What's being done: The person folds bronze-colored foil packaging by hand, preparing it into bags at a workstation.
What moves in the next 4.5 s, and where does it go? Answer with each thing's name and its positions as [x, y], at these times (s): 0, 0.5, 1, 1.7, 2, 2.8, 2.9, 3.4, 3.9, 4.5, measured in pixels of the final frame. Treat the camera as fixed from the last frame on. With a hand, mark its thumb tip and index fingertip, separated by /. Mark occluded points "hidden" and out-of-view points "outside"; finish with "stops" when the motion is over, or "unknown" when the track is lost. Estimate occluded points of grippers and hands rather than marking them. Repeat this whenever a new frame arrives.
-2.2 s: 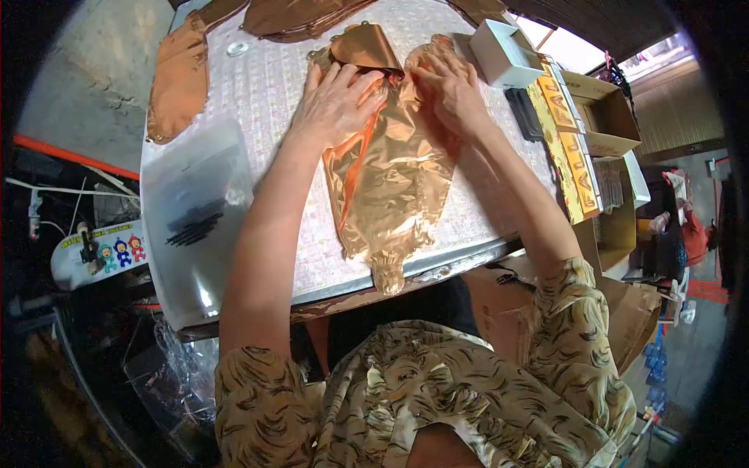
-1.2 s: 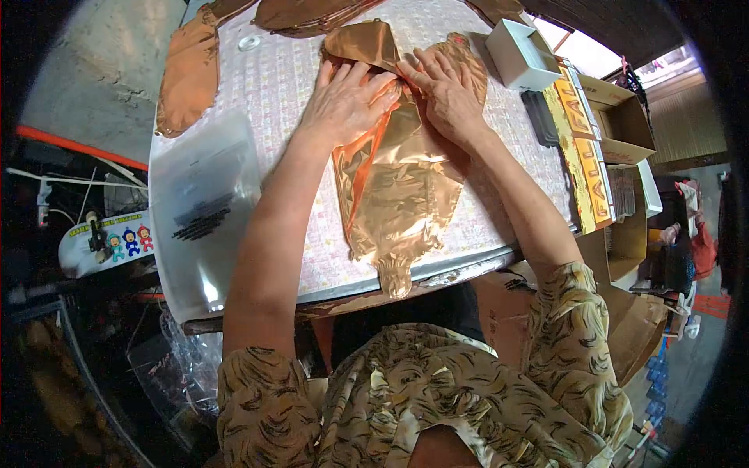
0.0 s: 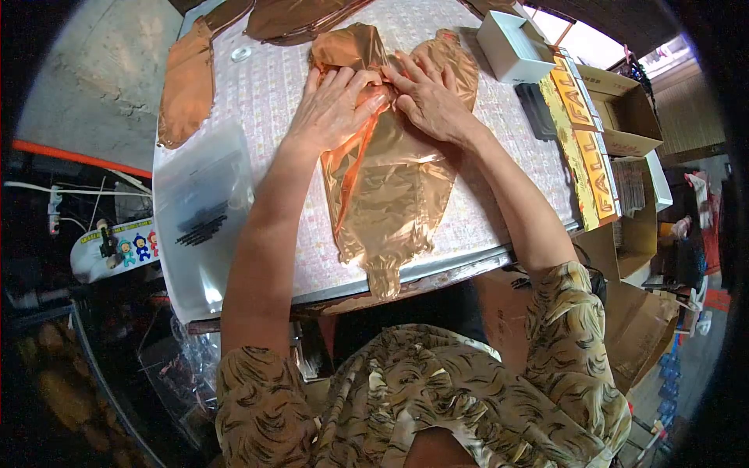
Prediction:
left hand: [379, 101]/[371, 79] [380, 100]/[360, 81] [354, 67]/[352, 48] [384, 95]/[379, 78] stops
right hand: [403, 97]/[388, 68] [395, 96]/[388, 68] [394, 94]/[387, 70] [393, 80]/[384, 62] [382, 56]/[375, 43] [418, 101]/[391, 80] [418, 101]/[393, 80] [421, 99]/[398, 75] [417, 103]/[390, 82] [393, 62]/[369, 40]

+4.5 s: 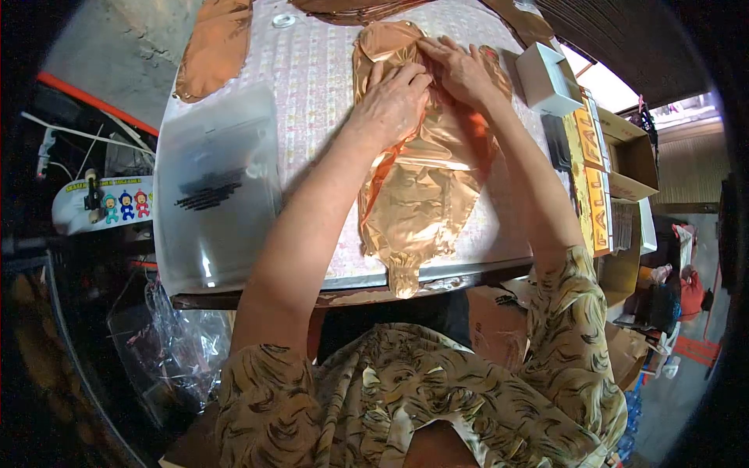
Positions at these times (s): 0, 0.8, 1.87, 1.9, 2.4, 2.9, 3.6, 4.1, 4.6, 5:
left hand: [426, 95]/[428, 79] [428, 95]/[429, 86] [425, 93]/[431, 76] [426, 93]/[431, 76] [427, 117]/[441, 88] [399, 107]/[415, 86] [423, 106]/[429, 71] [411, 115]/[402, 92] [409, 113]/[399, 94] [412, 100]/[417, 80]
right hand: [436, 67]/[418, 40] [407, 202]/[359, 172] [491, 99]/[511, 107] [492, 98]/[510, 106] [436, 68]/[413, 64] [458, 120]/[459, 88] [460, 110]/[451, 80] [439, 155]/[472, 118] [448, 146]/[466, 120] [487, 121]/[478, 97]

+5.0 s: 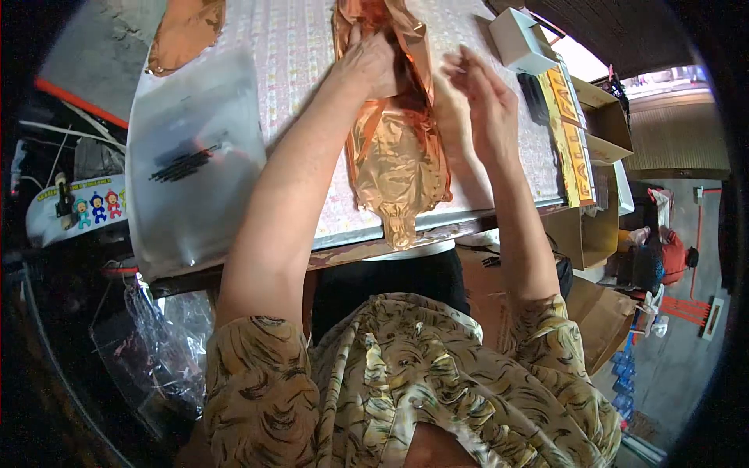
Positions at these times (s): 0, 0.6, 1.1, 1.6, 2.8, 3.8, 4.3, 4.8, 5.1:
bronze foil balloon: [393, 117] [390, 115] [383, 111] [381, 109] [380, 122] [374, 110] stops
left hand: [390, 60]/[394, 43] [405, 70]/[414, 41] [393, 56]/[400, 43] [392, 54]/[386, 44] [413, 40]/[411, 14] [417, 40]/[405, 6] outside [338, 1]/[335, 7] outside/[335, 1]
right hand: [472, 69]/[460, 50] [413, 71]/[422, 45] [407, 78]/[411, 55] [399, 76]/[407, 50] [375, 96]/[382, 56] unknown

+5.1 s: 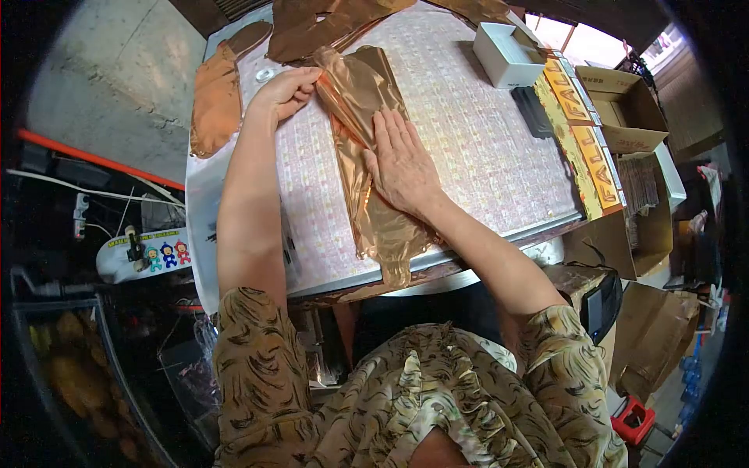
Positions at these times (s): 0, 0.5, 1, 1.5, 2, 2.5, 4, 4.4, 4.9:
left hand: [319, 69]/[321, 73] [331, 59]/[337, 62] [337, 58]/[341, 64] [333, 66]/[333, 62] [385, 85]/[380, 51] [398, 99]/[379, 58] [331, 145]/[348, 127] [365, 133]/[375, 126] [353, 141]/[362, 133]
right hand: [367, 151]/[382, 113] [371, 145]/[387, 109] [376, 146]/[387, 109] [378, 151]/[373, 111] [358, 162]/[363, 127] [350, 189]/[340, 149] [416, 140]/[386, 136] stops

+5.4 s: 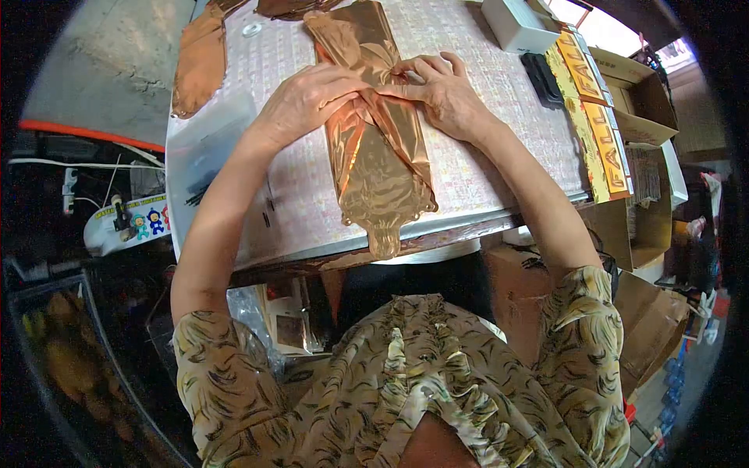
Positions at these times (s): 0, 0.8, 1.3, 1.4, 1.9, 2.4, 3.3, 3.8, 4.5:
left hand: [345, 99]/[357, 85] [380, 116]/[396, 106] [371, 118]/[384, 104] [370, 115]/[380, 102] [359, 93]/[373, 83] [330, 38]/[338, 31] [310, 36]/[323, 31] [397, 62]/[382, 25] [385, 58]/[377, 28]
right hand: [419, 99]/[382, 89] [420, 98]/[386, 88] [391, 114]/[396, 92] [380, 123]/[396, 105] [400, 132]/[408, 119] [400, 131]/[411, 122] [401, 145]/[388, 120] [397, 144]/[384, 118] [357, 120]/[382, 73]

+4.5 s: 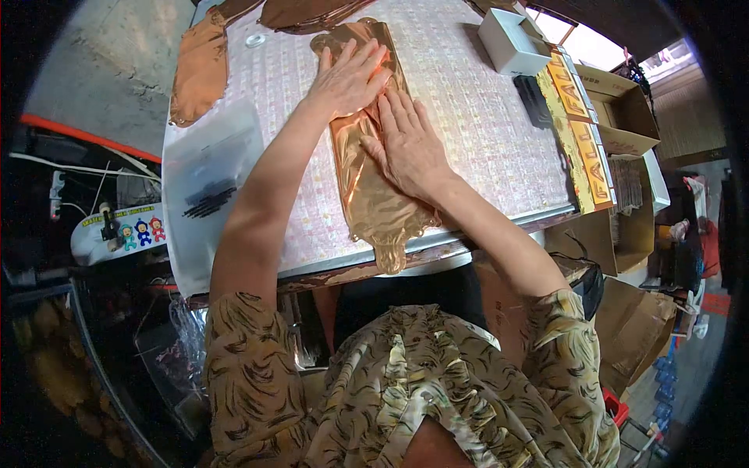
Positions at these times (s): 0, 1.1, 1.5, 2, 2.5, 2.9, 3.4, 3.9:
left hand: [389, 78]/[381, 47] [402, 65]/[373, 29] [404, 69]/[378, 30] [406, 70]/[378, 29] [400, 65]/[376, 29] [332, 101]/[357, 82] [330, 113]/[363, 104] [355, 130]/[383, 104]
right hand: [363, 137]/[387, 93] [384, 247]/[365, 202] [378, 129]/[368, 92] [400, 206]/[368, 180] [408, 110]/[381, 100] [410, 107]/[382, 101] [409, 110]/[382, 102] [414, 109]/[385, 95]

